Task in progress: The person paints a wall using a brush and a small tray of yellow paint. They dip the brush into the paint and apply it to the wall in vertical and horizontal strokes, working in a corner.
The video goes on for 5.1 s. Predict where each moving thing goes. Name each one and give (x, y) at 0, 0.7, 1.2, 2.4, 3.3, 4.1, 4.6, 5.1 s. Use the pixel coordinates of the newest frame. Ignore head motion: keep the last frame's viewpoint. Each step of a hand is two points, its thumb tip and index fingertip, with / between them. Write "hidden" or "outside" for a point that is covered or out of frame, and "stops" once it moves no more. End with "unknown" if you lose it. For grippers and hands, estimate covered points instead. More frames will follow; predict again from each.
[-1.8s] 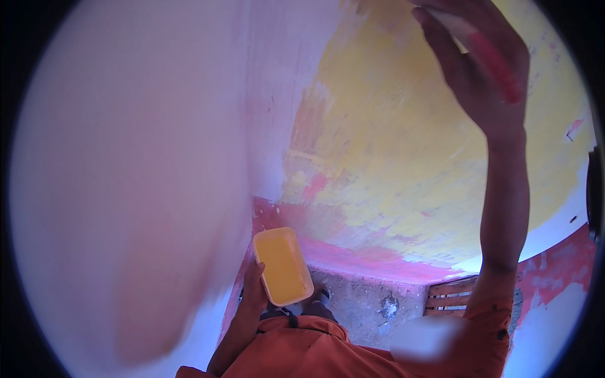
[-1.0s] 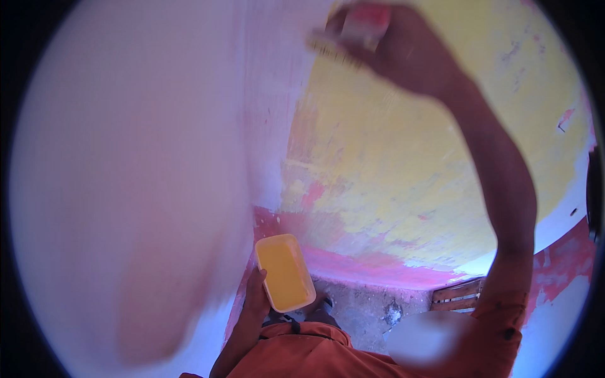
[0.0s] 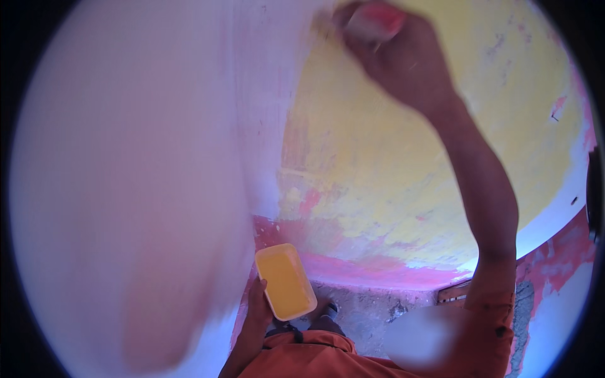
wide paintbrush with red-tipped handle: (359, 24) (318, 165) (358, 133) hidden (345, 162) (330, 244) (385, 177) (346, 208)
right hand: (348, 35)/(348, 27) (326, 183)/(320, 176) (359, 158)/(353, 149) unknown

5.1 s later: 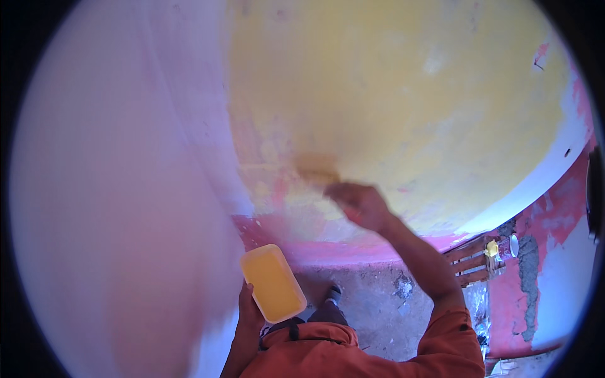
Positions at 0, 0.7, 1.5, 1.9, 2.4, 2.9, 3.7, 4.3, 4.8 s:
wide paintbrush with red-tipped handle: (333, 188) (317, 197) (338, 203) (453, 72) (332, 234) (408, 132) (332, 189) (312, 190) (328, 225)
left hand: (251, 285)/(259, 270) (251, 284)/(260, 269) (253, 284)/(262, 267) (253, 283)/(264, 269) (250, 283)/(260, 269) (253, 283)/(261, 268) (253, 281)/(263, 267) (247, 290)/(264, 278) (246, 295)/(265, 284)
right hand: (338, 203)/(330, 195) (327, 211)/(318, 200) (343, 217)/(336, 210) (431, 84)/(431, 64) (334, 244)/(330, 240) (397, 148)/(397, 139) (338, 204)/(329, 196) (310, 210)/(303, 202) (329, 239)/(321, 231)

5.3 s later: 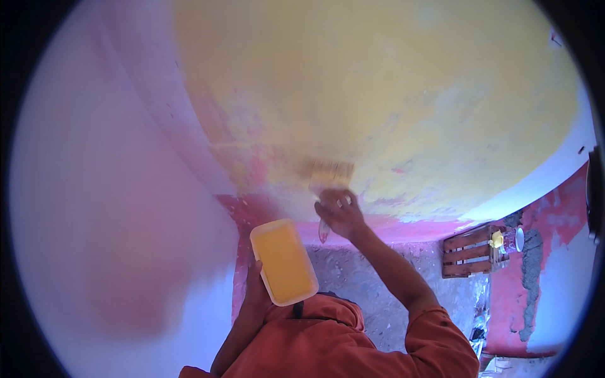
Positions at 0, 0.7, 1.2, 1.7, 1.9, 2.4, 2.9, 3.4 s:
plastic tray of yellow paint: (285, 263) (320, 262) (342, 268) (356, 279) (355, 280) (356, 283) (357, 286) (341, 284)
wide paintbrush with red-tipped handle: (328, 196) (418, 224) (372, 260) (374, 264) (380, 264) (373, 274) stops
left hand: (260, 261)/(276, 247) (299, 260)/(315, 248) (323, 264)/(335, 252) (337, 274)/(345, 259) (337, 276)/(344, 261) (337, 280)/(349, 266) (339, 285)/(347, 267) (320, 282)/(332, 271)
right hand: (326, 213)/(322, 208) (408, 225)/(409, 219) (369, 259)/(373, 252) (374, 263)/(374, 257) (382, 267)/(381, 258) (375, 294)/(372, 280) (376, 292)/(374, 278) (382, 284)/(387, 274)

